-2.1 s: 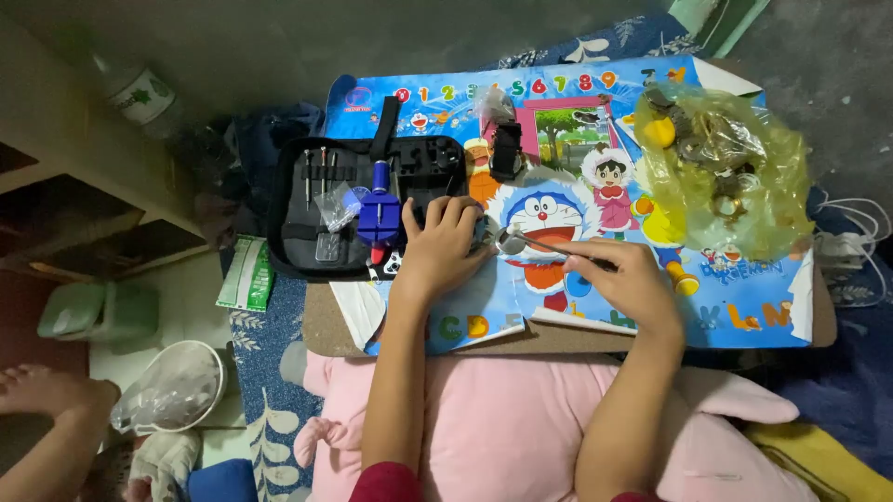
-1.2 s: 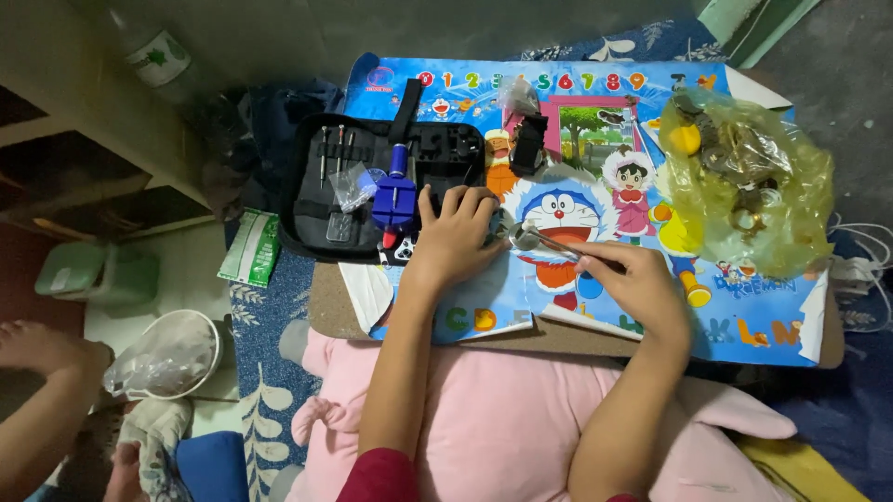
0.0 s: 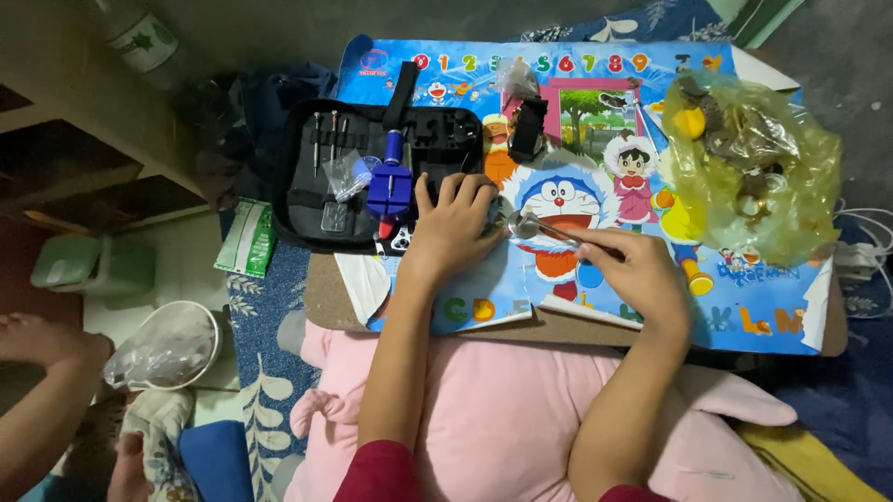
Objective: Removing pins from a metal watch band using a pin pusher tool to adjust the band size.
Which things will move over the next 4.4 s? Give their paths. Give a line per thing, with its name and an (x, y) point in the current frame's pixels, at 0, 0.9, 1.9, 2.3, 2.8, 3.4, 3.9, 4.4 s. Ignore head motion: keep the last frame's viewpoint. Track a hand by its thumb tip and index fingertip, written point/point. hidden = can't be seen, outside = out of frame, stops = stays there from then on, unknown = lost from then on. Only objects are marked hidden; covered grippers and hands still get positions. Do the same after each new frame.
round silver watch case back: (526, 226) (526, 226) (540, 208) stops
small metal hammer: (572, 238) (575, 248) (596, 222) (601, 213) (599, 227) stops
left hand: (501, 232)/(492, 198) (501, 231)/(492, 199) (495, 232)/(526, 215) (496, 226)/(519, 188) (498, 225)/(513, 197) (496, 226)/(517, 202) stops
right hand: (586, 250)/(572, 232) (588, 254)/(571, 236) (611, 232)/(597, 217) (614, 221)/(603, 207) (600, 231)/(590, 220) (607, 234)/(600, 223) (604, 234)/(596, 226) (613, 230)/(604, 223)

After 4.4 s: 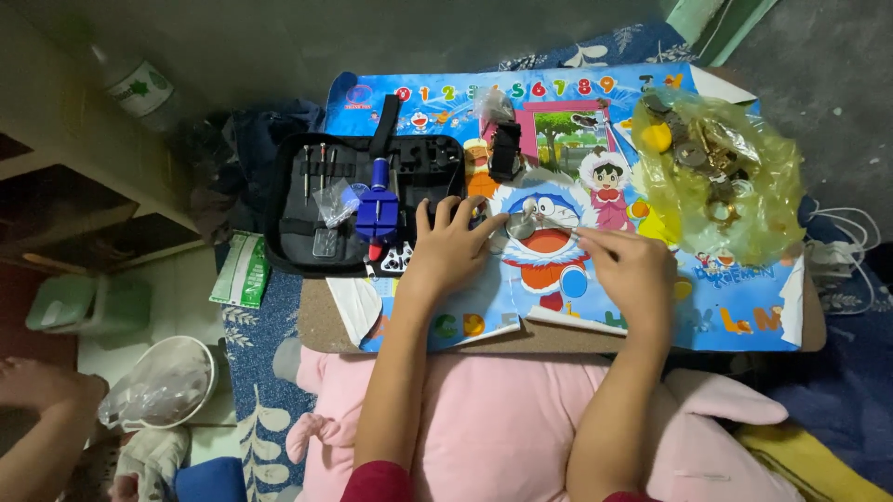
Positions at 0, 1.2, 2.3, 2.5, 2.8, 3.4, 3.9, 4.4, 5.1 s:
right hand: (590, 239)/(580, 232) (581, 239)/(571, 230) (586, 239)/(581, 227) (577, 238)/(572, 233) (579, 241)/(576, 230) (576, 240)/(580, 228) (572, 243)/(576, 231) (581, 242)/(587, 229) (582, 241)/(590, 229)

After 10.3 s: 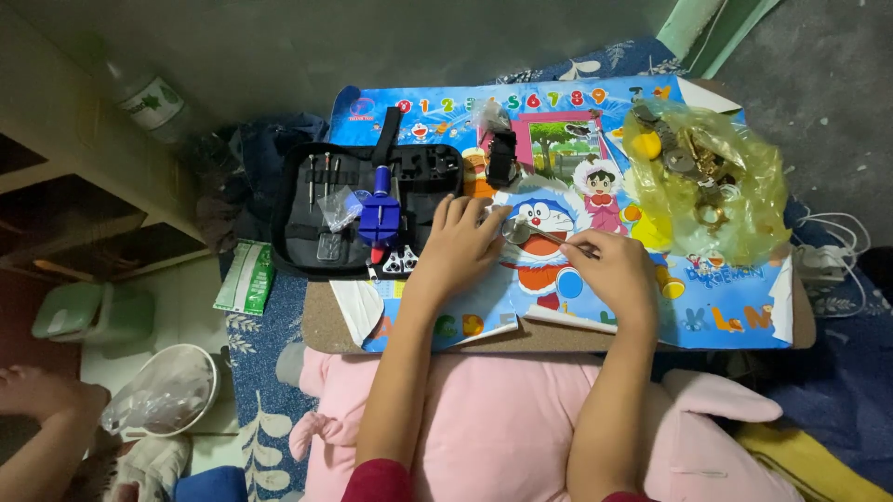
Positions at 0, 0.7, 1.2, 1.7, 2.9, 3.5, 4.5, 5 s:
round silver watch case back: (516, 231) (460, 222) (400, 212) (307, 221) (301, 226) (307, 236) (319, 266) (319, 266)
small metal hammer: (567, 244) (615, 230) (614, 228) (652, 220) hidden hidden (689, 264) (689, 264)
open black tool kit case: (368, 209) (368, 209) (368, 209) (368, 209) (368, 209) (375, 212) (377, 235) (382, 233)
dark flat tweezers: hidden hidden hidden hidden hidden (597, 132) (502, 223) (505, 231)
left hand: (497, 240)/(506, 213) (510, 258)/(504, 231) (414, 230)/(382, 209) (82, 396)/outside (97, 337)/(45, 322) (230, 297)/(198, 293) (356, 299)/(331, 310) (359, 304)/(338, 308)
right hand: (571, 245)/(569, 245) (615, 234)/(618, 235) (614, 238)/(623, 239) (651, 238)/(648, 241) (636, 128)/(636, 126) (608, 134)/(618, 139) (502, 227)/(508, 221) (503, 235)/(507, 231)

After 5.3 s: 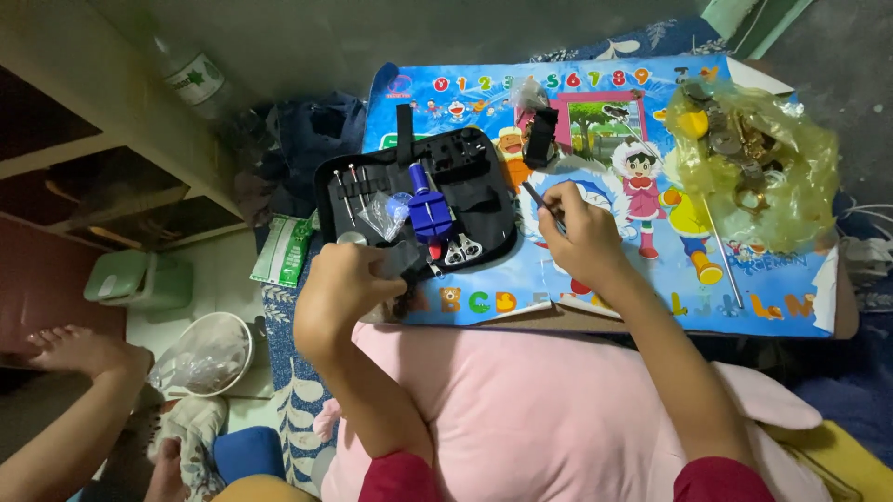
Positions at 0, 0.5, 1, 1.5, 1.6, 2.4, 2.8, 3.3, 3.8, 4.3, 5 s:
dark flat tweezers: (544, 205) (505, 260) hidden hidden hidden hidden hidden hidden (570, 243) (735, 131) (672, 176)
black metal watch band: (409, 298) (409, 298) (421, 302) (530, 271) (551, 259) (633, 215) (625, 219) (608, 218) stops
left hand: (402, 283)/(374, 288) (404, 276)/(381, 272) (383, 277)/(378, 254) (404, 289)/(396, 258) (399, 282)/(387, 255) (543, 238)/(538, 238) (539, 232)/(540, 236) (544, 228)/(543, 232) (556, 244)/(560, 218) (538, 246)/(516, 215) (540, 237)/(521, 216)
right hand: (542, 211)/(545, 207) (495, 260)/(494, 249) (447, 306)/(433, 289) (550, 274)/(532, 257) (567, 264)/(555, 247) (635, 235)/(650, 214) (644, 228)/(648, 213) (647, 219)/(641, 209) (587, 246)/(585, 219) (722, 131)/(687, 153) (634, 185)/(644, 216)

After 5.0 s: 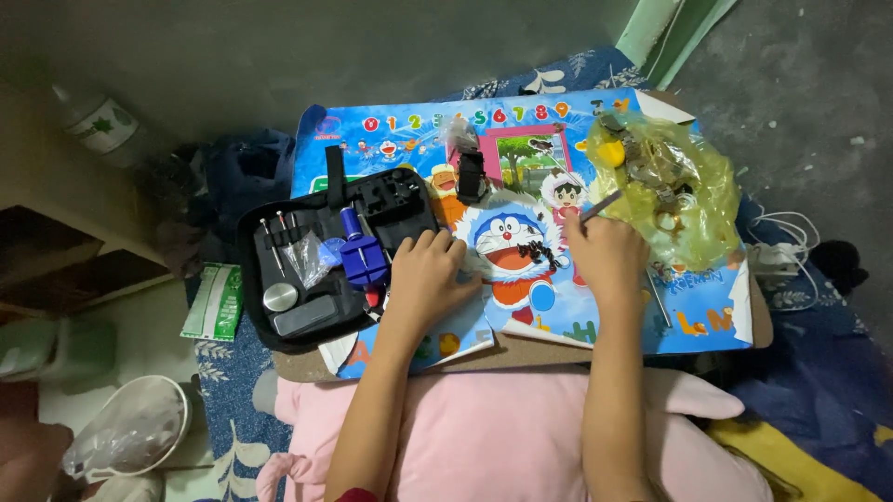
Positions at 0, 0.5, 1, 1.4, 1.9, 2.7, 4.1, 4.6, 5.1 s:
dark flat tweezers: (597, 209) (576, 215) (567, 218) (551, 226) (520, 234) (579, 216) (554, 224) (549, 231) (533, 234)
right hand: (564, 220)/(577, 247) (546, 217)/(556, 249) (543, 222)/(556, 250) (514, 227)/(536, 263) (498, 233)/(522, 263) (553, 213)/(566, 249) (532, 222)/(540, 249) (517, 231)/(526, 262) (511, 235)/(529, 268)

